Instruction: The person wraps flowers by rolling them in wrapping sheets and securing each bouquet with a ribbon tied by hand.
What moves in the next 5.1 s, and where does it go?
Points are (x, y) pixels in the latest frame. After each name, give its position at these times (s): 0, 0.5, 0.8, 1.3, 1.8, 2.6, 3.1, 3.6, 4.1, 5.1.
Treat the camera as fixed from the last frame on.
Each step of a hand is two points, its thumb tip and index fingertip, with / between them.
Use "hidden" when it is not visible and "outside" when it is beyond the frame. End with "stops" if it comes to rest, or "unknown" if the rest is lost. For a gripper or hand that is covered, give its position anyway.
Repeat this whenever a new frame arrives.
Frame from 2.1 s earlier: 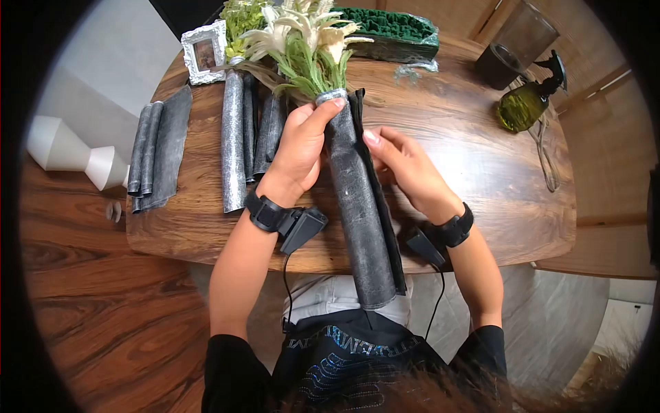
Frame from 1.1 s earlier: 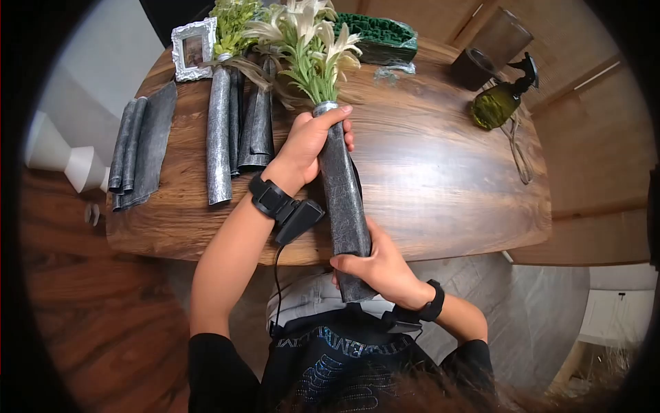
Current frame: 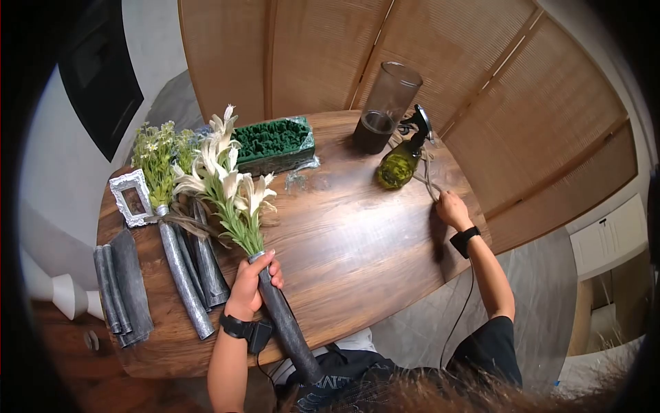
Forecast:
white lily bouquet in gray wrap: (262, 271) (262, 271) (262, 273) (263, 270) (266, 272) (275, 257) (278, 259) (281, 256) (276, 251) (263, 260)
brown ribbon: (432, 188) (507, 152) (444, 212) (302, 286) (296, 297) (233, 292) (277, 257) (316, 253) (306, 250) (291, 272)
left hand: (270, 251)/(270, 262) (269, 251)/(269, 264) (268, 253)/(269, 262) (266, 252)/(278, 253) (266, 252)/(280, 256) (181, 300)/(191, 321) (281, 223)/(275, 234) (287, 221)/(278, 206) (287, 246)/(296, 247) (276, 254)/(275, 255)
right hand: (441, 201)/(443, 200) (541, 148)/(531, 149) (453, 205)/(447, 215) (278, 269)/(279, 281) (265, 293)/(269, 287) (277, 278)/(282, 279) (280, 278)/(282, 281) (284, 277)/(274, 276) (278, 272)/(277, 276) (298, 255)/(298, 250)

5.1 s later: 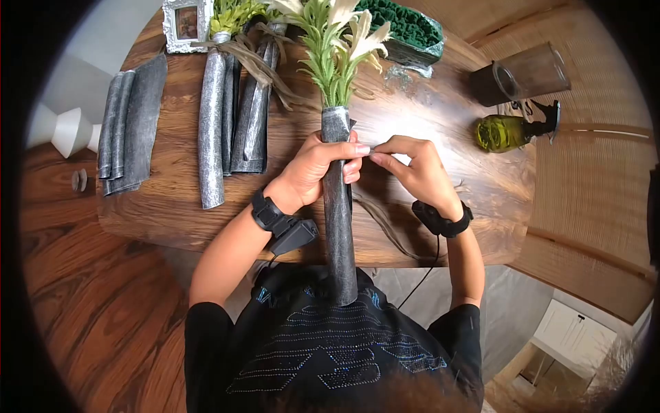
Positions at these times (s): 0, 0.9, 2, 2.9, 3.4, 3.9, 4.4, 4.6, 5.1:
brown ribbon: (361, 176) (360, 149) (352, 161) (328, 163) (313, 163) (337, 168) (330, 171) (305, 171) (309, 165)
left hand: (359, 146)/(354, 145) (344, 144)/(344, 146) (332, 170)/(319, 146) (315, 150)/(311, 151) (301, 179)/(301, 167) (325, 179)/(337, 164) (313, 179)/(329, 151) (268, 175)/(279, 154) (107, 188)/(98, 174)
right hand: (378, 159)/(378, 154) (374, 174)/(385, 164) (377, 157)/(380, 154) (334, 163)/(332, 150) (325, 159)/(321, 157) (326, 174)/(326, 170) (331, 177)/(323, 174) (327, 172)/(322, 168) (326, 165)/(319, 163)

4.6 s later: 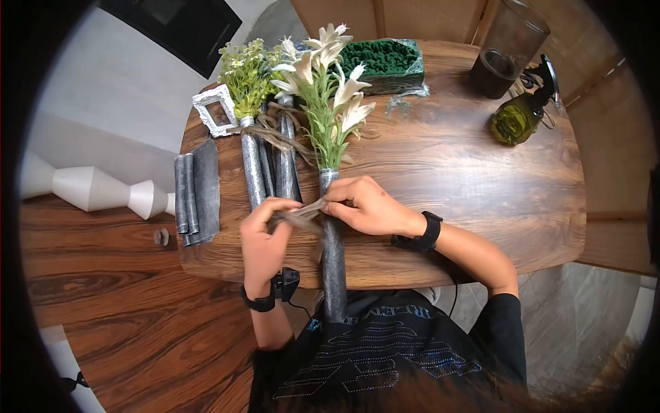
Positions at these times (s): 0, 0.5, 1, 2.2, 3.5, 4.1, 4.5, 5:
white lily bouquet in gray wrap: (329, 184) (329, 186) (324, 187) (345, 183) (354, 185) (359, 181) (364, 184) (368, 183)
brown ribbon: (311, 211) (319, 206) (322, 208) (347, 201) (356, 204) (359, 197) (363, 199) (367, 198)
left hand: (285, 218)/(290, 202) (181, 234)/(174, 227) (305, 209)/(305, 220) (299, 185)/(299, 199) (347, 186)/(344, 199) (342, 175)/(357, 192) (349, 180)/(357, 197) (352, 180)/(360, 194)
right hand: (328, 208)/(328, 206) (329, 203)/(328, 202) (336, 201)/(332, 204) (407, 177)/(397, 187) (414, 181)/(401, 188) (355, 207)/(344, 222) (351, 216)/(344, 229) (360, 222)/(355, 226)

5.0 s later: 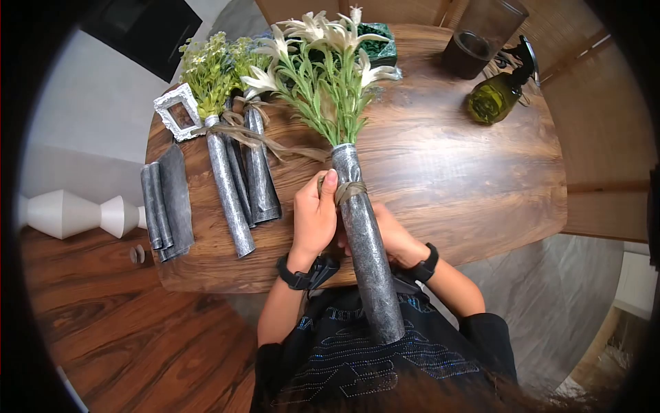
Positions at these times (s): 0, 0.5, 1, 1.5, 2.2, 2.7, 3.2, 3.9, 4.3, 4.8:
white lily bouquet in gray wrap: (349, 173) (342, 178) (333, 179) (327, 178) (333, 180) (330, 179) stops
brown ribbon: (350, 190) (343, 198) (332, 193) (318, 196) (336, 207) (336, 211) (332, 200) stops
left hand: (332, 172)/(342, 186) (334, 184)/(333, 185) (317, 204)/(321, 203) (320, 208)/(314, 178) (274, 232)/(271, 207) (326, 210)/(324, 200) (323, 203)/(326, 189) (315, 199)/(317, 180) (222, 183)/(199, 172) (326, 191)/(332, 193)
right hand: (344, 216)/(339, 221) (356, 209)/(352, 191) (350, 199)/(354, 192) (334, 195)/(331, 188) (345, 206)/(342, 202) (348, 214)/(343, 206) (342, 196)/(336, 194) (342, 199)/(338, 200) unknown

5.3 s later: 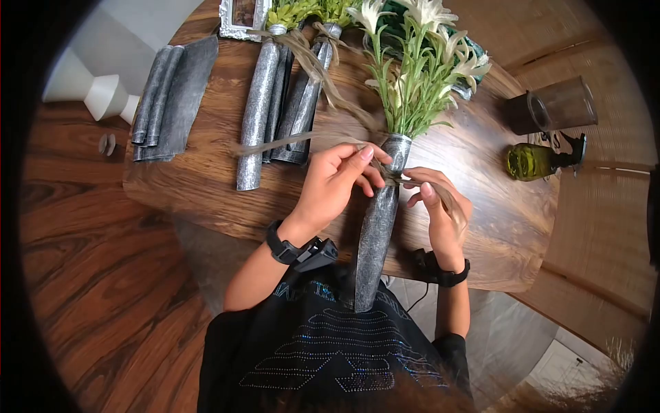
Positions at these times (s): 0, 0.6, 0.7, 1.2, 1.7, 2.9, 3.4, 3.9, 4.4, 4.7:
brown ribbon: (393, 179) (386, 174) (387, 167) (383, 158) (385, 165) (397, 178) (400, 173) (403, 172) (393, 176) (388, 179)
left hand: (368, 147)/(383, 158) (390, 184)/(391, 177) (389, 179)/(392, 170) (389, 164)/(385, 171) (375, 148)/(378, 168) (383, 182)/(384, 172) (377, 169)/(392, 161) (392, 171)/(395, 162) (365, 166)/(363, 158) (368, 172)/(368, 159)
right hand: (429, 180)/(411, 178) (418, 169)/(408, 174) (408, 168)/(399, 171) (390, 177)/(393, 171) (394, 173)/(389, 172) (400, 189)/(400, 179) (408, 189)/(403, 175) (414, 189)/(408, 175) (410, 188)/(410, 189) (433, 176)/(417, 173)

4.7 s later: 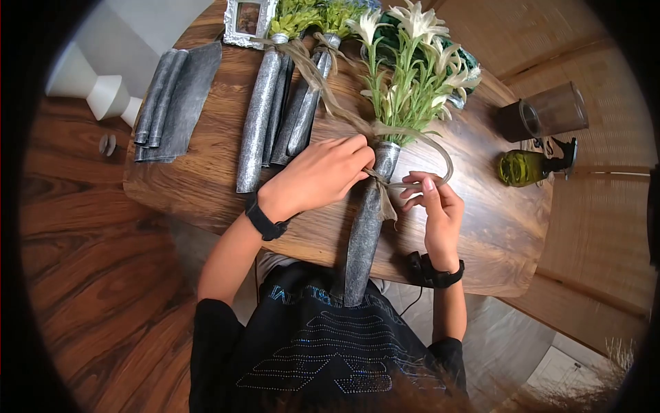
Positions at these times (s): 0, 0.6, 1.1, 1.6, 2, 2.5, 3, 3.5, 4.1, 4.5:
white lily bouquet in gray wrap: (385, 161) (383, 160) (371, 142) (301, 70) (293, 78) (303, 80) stops
brown ribbon: (383, 185) (390, 189) (376, 174) (332, 113) (319, 113) stops
left hand: (364, 177)/(364, 164) (389, 181)/(364, 169) (392, 172)/(382, 156) (335, 87)/(300, 67) (305, 119)/(271, 92) (227, 235)/(206, 206) (221, 241)/(208, 208) (211, 211)/(208, 216) stops
right hand: (426, 180)/(410, 178) (499, 208)/(484, 207) (451, 245)/(444, 247) (449, 245)/(444, 248) (450, 250)/(447, 255) (435, 265)/(439, 275) (417, 288)/(429, 278) (433, 288)/(436, 273) (440, 280)/(441, 269) (429, 290)/(442, 275)

